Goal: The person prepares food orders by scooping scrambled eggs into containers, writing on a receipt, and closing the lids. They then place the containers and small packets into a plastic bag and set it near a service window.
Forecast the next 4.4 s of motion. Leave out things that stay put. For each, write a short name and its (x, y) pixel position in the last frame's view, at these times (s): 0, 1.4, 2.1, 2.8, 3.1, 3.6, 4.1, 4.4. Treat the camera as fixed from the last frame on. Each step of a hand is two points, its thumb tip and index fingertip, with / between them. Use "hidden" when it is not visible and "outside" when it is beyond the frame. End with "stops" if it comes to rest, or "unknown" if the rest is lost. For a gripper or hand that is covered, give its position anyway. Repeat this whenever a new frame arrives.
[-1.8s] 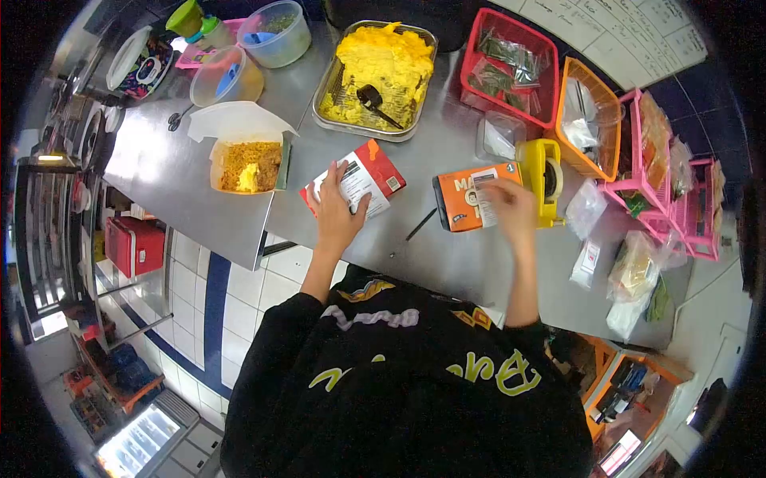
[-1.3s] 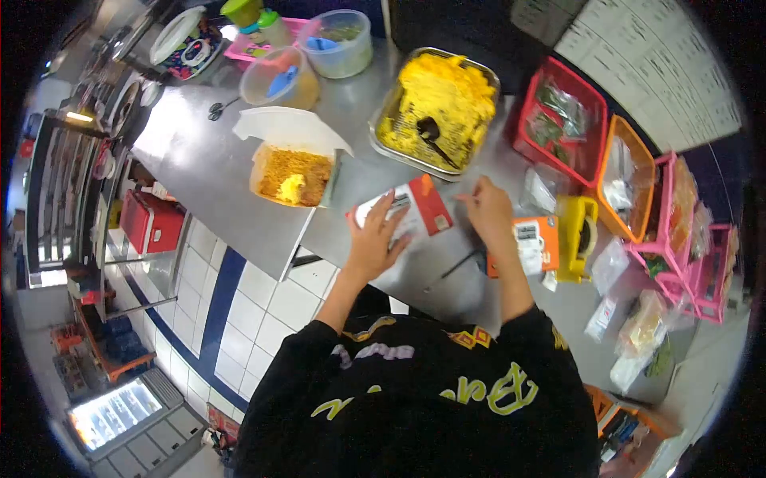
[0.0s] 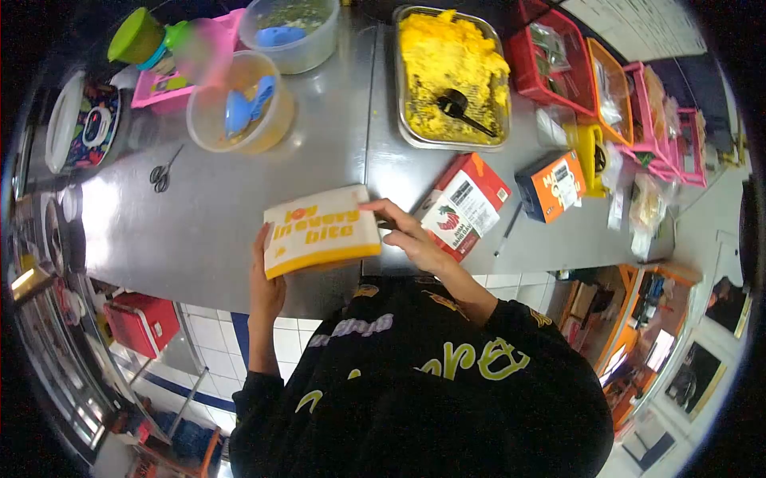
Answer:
white and yellow food box: (321, 231) (316, 240) (319, 238) (323, 237) (322, 233) (340, 238) (491, 207) (482, 200)
left hand: (279, 251)/(267, 224) (275, 230)/(259, 224) (281, 231)/(258, 216) (297, 278)/(299, 216) (300, 280)/(304, 224) (358, 267)/(320, 238) (503, 239)/(484, 213) (499, 231)/(481, 209)
right hand: (380, 237)/(364, 210) (365, 237)/(363, 212) (363, 241)/(359, 214) (364, 266)/(325, 250) (362, 258)/(331, 253) (580, 190)/(585, 176) (615, 197)/(611, 196) (596, 208)/(593, 205)

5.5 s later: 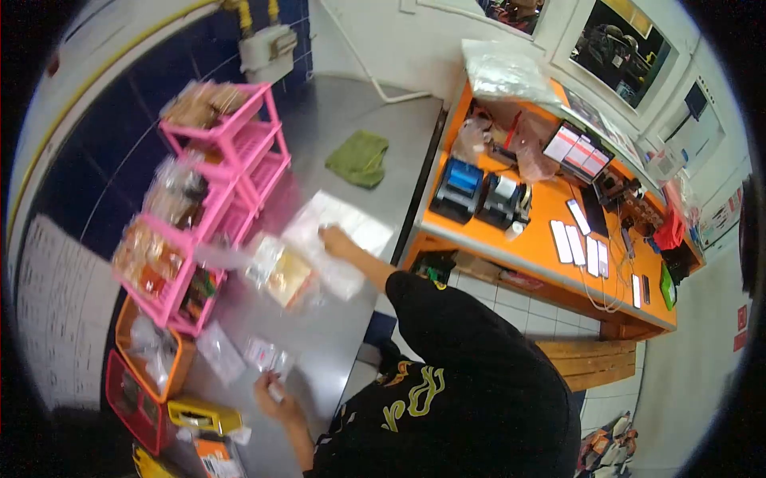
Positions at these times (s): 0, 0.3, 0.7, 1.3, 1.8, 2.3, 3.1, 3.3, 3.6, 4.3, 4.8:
clear plastic carrier bag: hidden (340, 234) (345, 225) (402, 214) (474, 205) (485, 195) (567, 188) (561, 198) (532, 156) (507, 217) (557, 198)
left hand: (274, 379)/(266, 371) (338, 278)/(327, 263) (332, 245)/(313, 231) (370, 259)/(372, 231) (401, 210)/(396, 208) (479, 197)/(468, 199) (536, 198)/(521, 170) (539, 199)/(538, 185) (481, 210)/(479, 202) (438, 250)/(406, 233) (532, 205)/(523, 180)
right hand: (325, 242)/(319, 233) (318, 262)/(313, 248) (313, 243)/(313, 240) (455, 151)/(449, 154) (527, 200)/(528, 200) (488, 195)/(482, 194) (593, 194)/(597, 192) (573, 198)/(577, 188) (571, 167)/(573, 157) (540, 184)/(523, 184) (576, 189)/(570, 183)

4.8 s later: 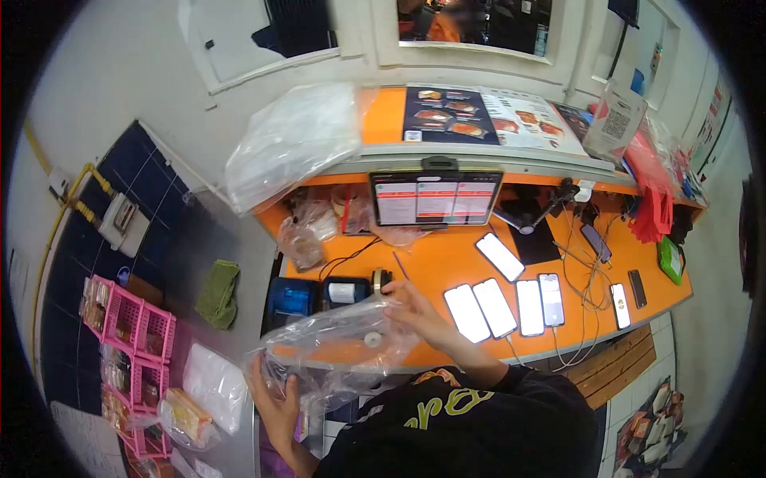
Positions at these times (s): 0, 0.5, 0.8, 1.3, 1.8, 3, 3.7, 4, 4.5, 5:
clear plastic carrier bag: (335, 353) (388, 312) (419, 315) (446, 281) (446, 275) (420, 294) (328, 356) (306, 392) outside outside
acrylic QR code sign stand: (614, 122) (614, 122) (614, 122) (612, 124) (610, 122) (605, 117) (595, 116) hidden hidden hidden
left hand: (286, 380)/(262, 355) (386, 360)/(346, 313) (391, 332)/(358, 284) (442, 291)/(412, 257) (437, 280)/(417, 252) (403, 307)/(376, 264) (309, 403)/(257, 361) (301, 463)/(238, 441) outside outside
right hand: (385, 311)/(379, 301) (405, 310)/(398, 295) (570, 236)/(552, 225) (627, 134)/(638, 137) (616, 139)/(625, 135) (584, 103)/(576, 102) (588, 102)/(581, 99) (312, 390)/(293, 381) outside unknown

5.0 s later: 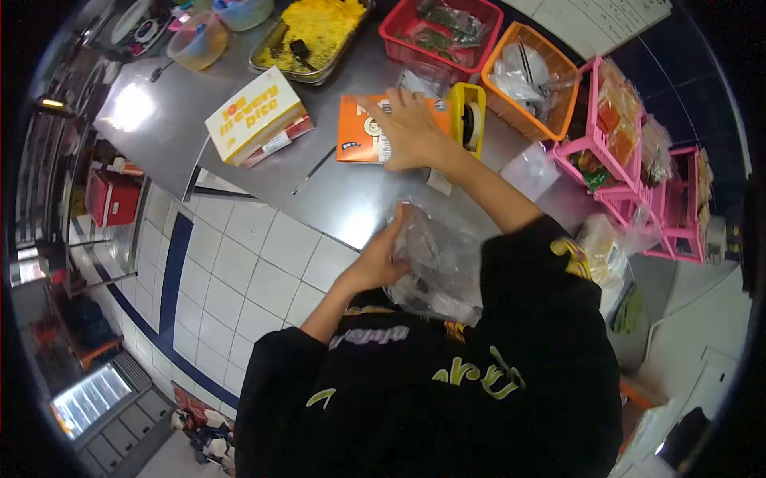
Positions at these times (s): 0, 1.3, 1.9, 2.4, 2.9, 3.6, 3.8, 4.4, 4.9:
orange food box: (381, 129) (471, 237) (471, 237) (471, 237) (471, 237) (471, 237) (476, 248) (443, 217) (434, 221)
clear plastic carrier bag: (437, 263) (445, 237) (445, 237) (445, 237) (448, 234) (446, 230) (473, 239) (429, 230) (366, 237)
plastic-wrapped cutlery packet: hidden hidden (583, 87) (561, 149) hidden hidden hidden hidden hidden
left hand: (407, 263)/(399, 200) (515, 97)/(508, 67) (519, 100)/(512, 95) (518, 165)/(534, 87) (413, 266)/(416, 237) (382, 212)/(354, 174) (505, 239)/(513, 206) (477, 250)/(448, 215) (446, 227)/(446, 237)
right hand: (390, 162)/(362, 98) (525, 87)/(535, 82) (604, 86)/(602, 79) (570, 146)/(567, 123) (388, 234)/(385, 227) (571, 297)/(572, 277) (537, 262)/(549, 243) (440, 339)/(427, 326) (482, 303)/(538, 268)

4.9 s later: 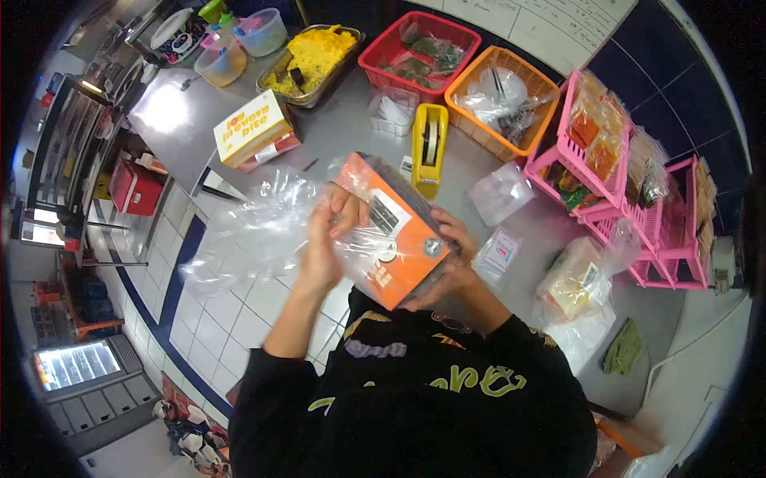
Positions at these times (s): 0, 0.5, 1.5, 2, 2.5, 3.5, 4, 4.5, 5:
orange food box: (390, 231) (320, 235) (367, 222) (365, 220) (352, 213) (375, 214) (383, 211) (372, 241) (615, 367)
clear plastic carrier bag: (317, 233) (258, 184) (342, 228) (338, 232) (343, 213) (363, 191) (375, 195) (345, 199) (637, 342)
left hand: (325, 197)/(335, 212) (281, 115)/(286, 113) (337, 202)/(338, 194) (330, 204)/(336, 192) (328, 196)/(336, 183) (345, 193)/(344, 181) (332, 198)/(335, 185) (395, 246)/(400, 229) (636, 429)/(634, 406)
right hand: (402, 299)/(441, 257) (315, 132)/(317, 133) (392, 99)/(396, 97) (382, 129)/(385, 126) (352, 195)/(352, 191) (338, 198)/(336, 194) (360, 198)/(366, 197) (444, 390)/(441, 385) outside

